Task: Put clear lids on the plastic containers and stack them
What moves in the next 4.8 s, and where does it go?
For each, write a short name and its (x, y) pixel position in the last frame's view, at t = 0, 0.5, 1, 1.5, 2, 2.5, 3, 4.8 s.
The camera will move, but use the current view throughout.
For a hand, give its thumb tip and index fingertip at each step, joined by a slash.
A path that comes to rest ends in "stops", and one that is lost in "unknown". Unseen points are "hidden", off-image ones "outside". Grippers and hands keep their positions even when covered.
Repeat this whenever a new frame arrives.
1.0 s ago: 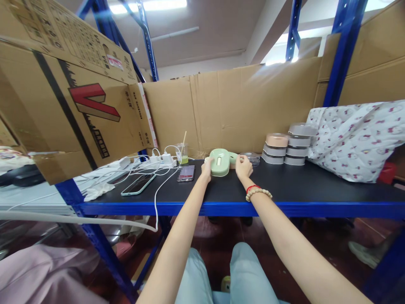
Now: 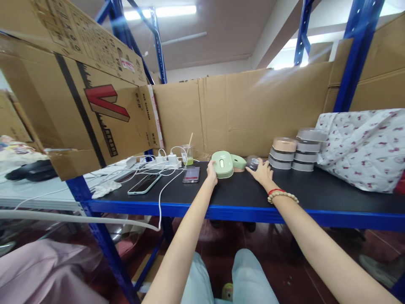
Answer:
green plastic container: (220, 163) (216, 162) (230, 167) (230, 167) (231, 170) (233, 170) (234, 171) (285, 133)
clear plastic lid: (254, 162) (254, 162) (229, 163) (229, 162) (230, 164) (232, 165) (233, 167) (286, 128)
right hand: (246, 168)/(256, 162) (250, 166)/(256, 162) (230, 171)/(228, 161) (237, 163)/(236, 163) (234, 167)/(231, 168) (235, 165)/(232, 167) (235, 163)/(233, 167) (282, 136)/(292, 131)

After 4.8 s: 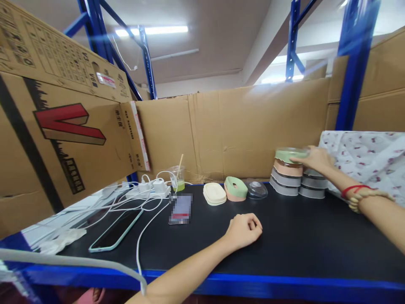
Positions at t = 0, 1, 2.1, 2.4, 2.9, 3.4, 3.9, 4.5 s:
green plastic container: (236, 186) (235, 188) (220, 189) (223, 196) (219, 190) stops
clear plastic lid: (257, 188) (257, 188) (257, 188) (257, 188) (255, 185) (251, 176) (222, 183) (221, 183)
left hand: (255, 232)/(259, 233) (208, 197)/(207, 187) (213, 177)/(214, 178) (221, 178)/(221, 183) (209, 180)/(212, 181) (211, 182)/(214, 182) (211, 175)/(219, 178) (209, 177)/(214, 180)
right hand: (288, 159)/(299, 154) (228, 197)/(231, 190) (222, 180)/(226, 173) (222, 177)/(223, 182) (241, 182)/(247, 176) (243, 175)/(245, 173) (220, 187)/(221, 181) (219, 189)/(219, 182)

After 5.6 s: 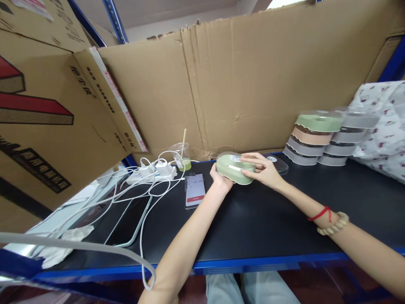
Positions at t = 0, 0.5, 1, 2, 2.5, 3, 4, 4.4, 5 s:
green plastic container: (235, 170) (237, 167) (237, 166) (269, 139) (392, 75) (384, 84) (370, 102) stops
peach plastic container: (256, 165) (256, 165) (256, 165) (256, 165) (256, 165) (256, 165) (252, 161) (239, 174) (246, 179)
clear plastic lid: (235, 162) (235, 161) (237, 159) (271, 133) (396, 66) (388, 75) (373, 95) stops
cream plastic container base: (241, 172) (241, 172) (241, 172) (241, 172) (241, 172) (241, 172) (236, 178) (241, 176) (249, 178)
left hand: (218, 163)/(229, 158) (221, 155)/(231, 154) (219, 152)/(230, 153) (227, 153)/(237, 153) (227, 160)/(233, 157) (225, 161)/(227, 160) (226, 175)/(224, 170) (234, 166)/(234, 166) (244, 163)/(241, 169)
right hand: (241, 173)/(238, 162) (238, 180)/(234, 165) (245, 159)/(240, 155) (288, 131)/(280, 133) (385, 68)/outside unknown

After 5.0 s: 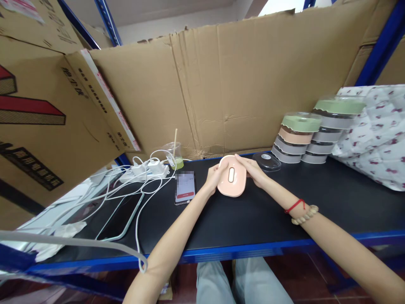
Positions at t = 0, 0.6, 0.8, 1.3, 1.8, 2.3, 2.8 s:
peach plastic container: (232, 176) (233, 176) (230, 174) (232, 173) (236, 166) (265, 155) (236, 166)
clear plastic lid: (268, 161) (261, 160) (256, 161) (231, 167) (238, 161) (266, 151) (237, 162)
left hand: (230, 162)/(228, 167) (228, 170)/(230, 171) (227, 170)/(229, 168) (221, 165)/(232, 166) (222, 165)/(228, 169) (226, 171)/(233, 169) (237, 177)/(226, 163)
right hand: (233, 155)/(229, 161) (251, 164)/(259, 153) (249, 165)/(255, 157) (228, 170)/(226, 162) (234, 176)/(235, 157) (262, 161)/(262, 149) (231, 172)/(232, 159)

